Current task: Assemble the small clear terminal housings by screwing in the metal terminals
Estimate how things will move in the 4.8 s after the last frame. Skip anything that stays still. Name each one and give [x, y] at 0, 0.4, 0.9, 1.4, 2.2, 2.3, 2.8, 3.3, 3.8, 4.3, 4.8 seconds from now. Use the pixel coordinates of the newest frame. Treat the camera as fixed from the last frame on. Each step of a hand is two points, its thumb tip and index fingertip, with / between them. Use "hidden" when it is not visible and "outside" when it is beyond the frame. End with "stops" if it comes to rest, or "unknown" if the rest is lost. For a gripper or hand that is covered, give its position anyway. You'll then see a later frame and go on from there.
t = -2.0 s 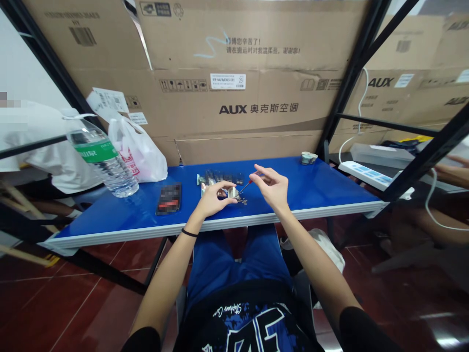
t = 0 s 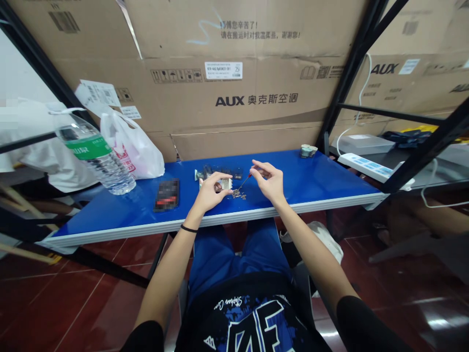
red-handled screwdriver: [248, 177] [249, 177] [250, 176] [251, 175] [264, 178] [263, 178] hidden hidden hidden hidden hidden
cream-white terminal housing: [226, 183] [227, 184] [232, 185] [232, 186] [227, 178] [228, 179] [235, 188] [237, 193] [236, 190] [234, 186] [230, 186]
left hand: [233, 190]/[233, 178] [235, 191]/[233, 179] [235, 191]/[233, 179] [237, 193]/[235, 179] [231, 184]/[225, 172] [233, 185]/[227, 173] [238, 197]/[236, 179] [238, 201]/[240, 185] [237, 200]/[237, 184] [237, 196]/[234, 180] [237, 195]/[235, 181]
right hand: [251, 169]/[250, 162] [251, 169]/[251, 163] [253, 166]/[254, 161] [254, 165]/[256, 161] [266, 181]/[269, 181] [262, 179]/[266, 179] [241, 196]/[240, 188] [241, 202]/[244, 197] [240, 198]/[242, 193] [238, 193]/[239, 189] [232, 189]/[237, 184]

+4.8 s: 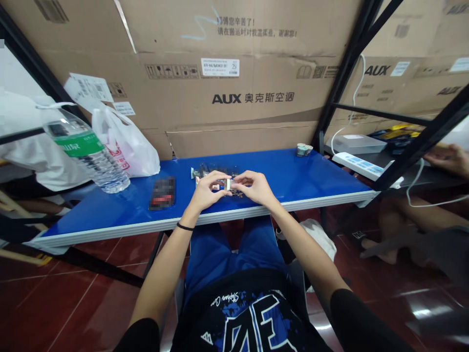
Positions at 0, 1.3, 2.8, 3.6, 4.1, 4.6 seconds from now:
cream-white terminal housing: [227, 184] [191, 176] hidden hidden hidden hidden
left hand: [234, 193]/[231, 179] [195, 179]/[192, 171] [86, 174]/[119, 167] [112, 177]/[115, 176] [132, 162]/[137, 162] [222, 186]/[222, 182]
right hand: [229, 187]/[234, 182] [219, 175]/[218, 178] [286, 153]/[281, 159] [276, 158]/[273, 165] [273, 161]/[270, 168] [272, 161]/[270, 169]

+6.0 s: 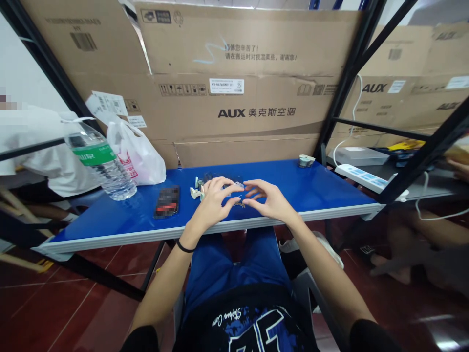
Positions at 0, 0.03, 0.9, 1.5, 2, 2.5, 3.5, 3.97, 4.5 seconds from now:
clear terminal housing: [240, 186] [240, 186] [235, 189] [224, 184] [225, 188] [224, 189] [226, 190] stops
left hand: [239, 197]/[243, 191] [239, 197]/[243, 191] [235, 193]/[235, 182] [223, 187]/[225, 180] [225, 191]/[225, 184] [226, 191]/[226, 185] [228, 193]/[228, 188] [229, 195]/[230, 189] [230, 196]/[231, 190]
right hand: [243, 202]/[242, 184] [241, 203]/[241, 185] [238, 196]/[235, 187] [261, 194]/[265, 189] [249, 199]/[244, 203] [251, 202]/[244, 205] [254, 204]/[250, 205] stops

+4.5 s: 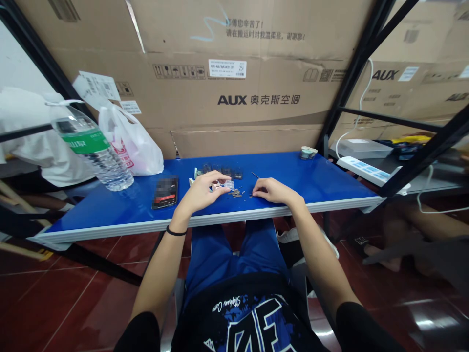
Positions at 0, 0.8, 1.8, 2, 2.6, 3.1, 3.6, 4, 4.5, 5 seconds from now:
clear terminal housing: [229, 184] [237, 189] [238, 191] [238, 191] [239, 189] [238, 189] [237, 186] [236, 184] [241, 179] [249, 178]
small metal terminal: [251, 197] [248, 185] [247, 194] [246, 194] [245, 192] [243, 190] hidden hidden hidden hidden
left hand: [231, 187]/[231, 181] [237, 193]/[238, 181] [240, 199]/[241, 186] [240, 198]/[240, 185] [243, 196]/[241, 184] [244, 196]/[241, 183] [238, 194]/[239, 181] [232, 186]/[233, 175] [216, 190]/[216, 181] [215, 190]/[217, 186]
right hand: [253, 194]/[253, 197] [248, 185]/[251, 190] [250, 200]/[246, 200] [251, 200]/[243, 200] [252, 196]/[242, 197] [250, 195]/[243, 195] [243, 195]/[240, 188] [242, 192]/[238, 188] [246, 183]/[243, 183] [250, 182]/[248, 174]

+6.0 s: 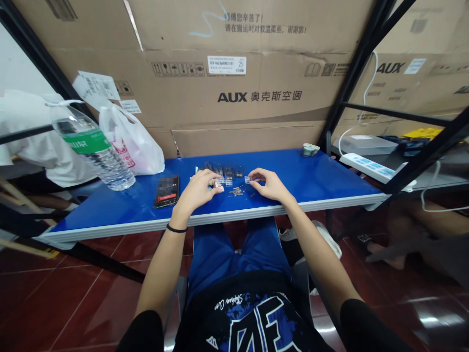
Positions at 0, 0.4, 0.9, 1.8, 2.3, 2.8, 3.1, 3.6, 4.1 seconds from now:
red-handled screwdriver: hidden hidden hidden [268, 176] [265, 172] [254, 180] [254, 180] [258, 175] [258, 174]
clear terminal housing: [248, 179] [242, 181] [236, 184] [231, 181] [231, 183] [231, 183] [231, 183] [231, 183] [237, 187]
left hand: [222, 189]/[222, 180] [233, 188]/[233, 177] [239, 190]/[238, 181] [232, 187]/[230, 179] [233, 187]/[231, 180] [233, 188]/[232, 180] [234, 188]/[232, 181] [233, 189]/[232, 181] [239, 194]/[238, 184]
right hand: [251, 183]/[249, 179] [245, 184]/[244, 180] [239, 192]/[238, 183] [275, 180]/[270, 176] [269, 160]/[269, 166] [258, 166]/[259, 172] [258, 166]/[259, 172] [262, 163]/[262, 168] [270, 161]/[268, 165]

